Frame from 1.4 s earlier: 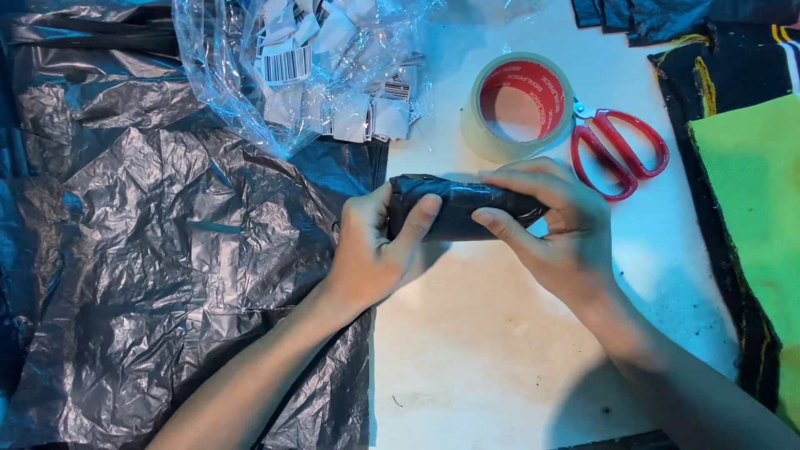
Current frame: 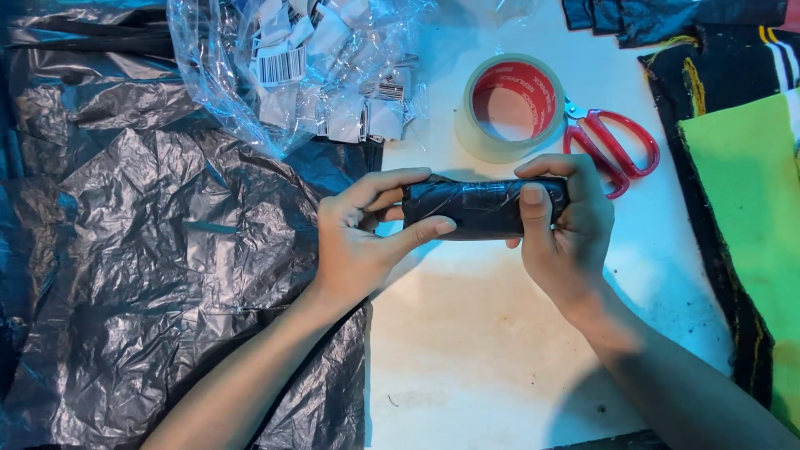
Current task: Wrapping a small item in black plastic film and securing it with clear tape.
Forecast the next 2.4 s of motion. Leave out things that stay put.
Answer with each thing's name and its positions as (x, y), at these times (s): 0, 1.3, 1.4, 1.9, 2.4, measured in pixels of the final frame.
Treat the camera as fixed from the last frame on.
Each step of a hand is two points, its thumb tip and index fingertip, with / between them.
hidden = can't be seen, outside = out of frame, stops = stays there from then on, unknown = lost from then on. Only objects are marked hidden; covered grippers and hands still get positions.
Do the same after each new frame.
small black plastic-wrapped package: (482, 209) (430, 199) (427, 216) (432, 267) (409, 278)
left hand: (444, 220)/(424, 176) (398, 180)/(362, 143) (401, 181)/(370, 144) (417, 197)/(429, 176) (428, 224)/(463, 215)
right hand: (528, 191)/(529, 175) (455, 214)/(466, 212) (440, 270)/(473, 262) (466, 227)/(462, 209) (475, 224)/(486, 211)

